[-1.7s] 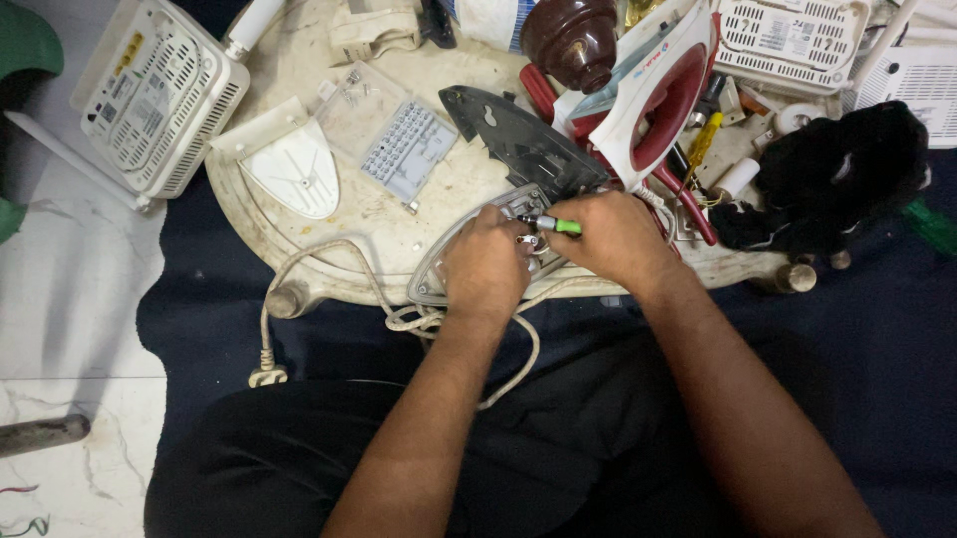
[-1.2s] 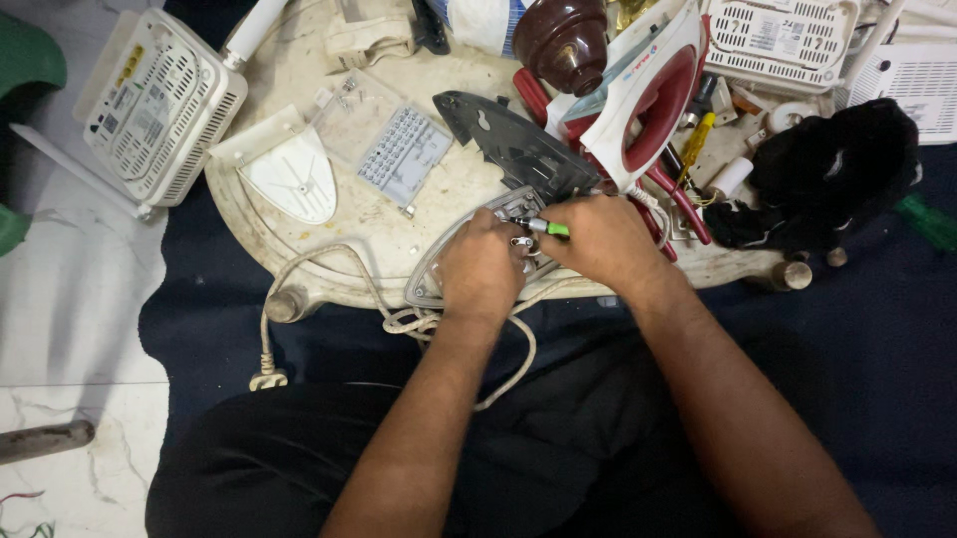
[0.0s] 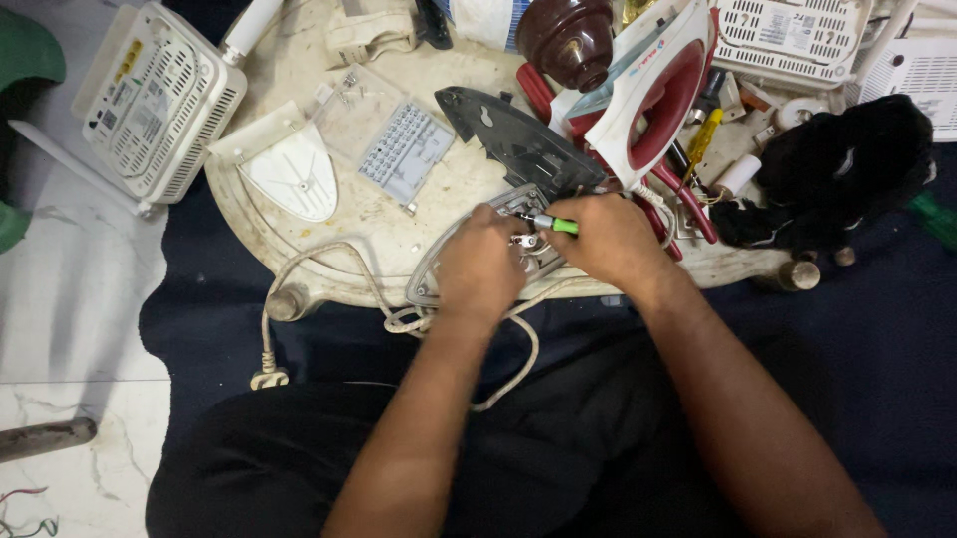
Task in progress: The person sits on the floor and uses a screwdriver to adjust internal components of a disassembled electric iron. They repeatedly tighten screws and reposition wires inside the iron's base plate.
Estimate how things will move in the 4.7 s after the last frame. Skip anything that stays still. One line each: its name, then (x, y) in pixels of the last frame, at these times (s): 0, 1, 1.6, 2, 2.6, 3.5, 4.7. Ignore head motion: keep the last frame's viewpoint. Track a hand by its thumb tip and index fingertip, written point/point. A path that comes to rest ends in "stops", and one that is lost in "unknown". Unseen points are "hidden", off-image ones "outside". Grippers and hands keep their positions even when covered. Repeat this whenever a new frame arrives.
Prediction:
left hand: (512, 247)/(524, 228) (512, 261)/(523, 234) (510, 256)/(524, 236) (516, 262)/(526, 237) (516, 260)/(528, 236) (522, 252)/(520, 235) (527, 251)/(496, 208)

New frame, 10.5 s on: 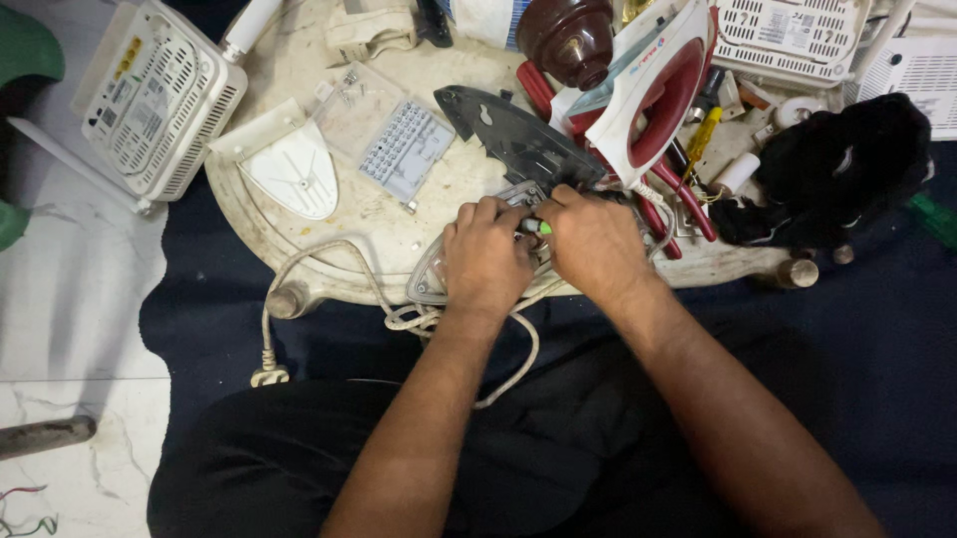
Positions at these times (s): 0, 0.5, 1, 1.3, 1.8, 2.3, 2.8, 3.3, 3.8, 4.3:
green-handled screwdriver: (540, 227) (545, 226) (544, 225) (547, 225) (547, 223) (551, 223) (591, 211) (611, 232) (588, 229) (585, 227)
right hand: (556, 233)/(545, 217) (553, 240)/(541, 222) (557, 239)/(545, 218) (547, 239)/(547, 222) (544, 235)/(554, 226) (543, 241)/(545, 216) (579, 229)/(583, 200) (625, 229)/(617, 225) (588, 246)/(582, 224) (586, 244)/(581, 221)

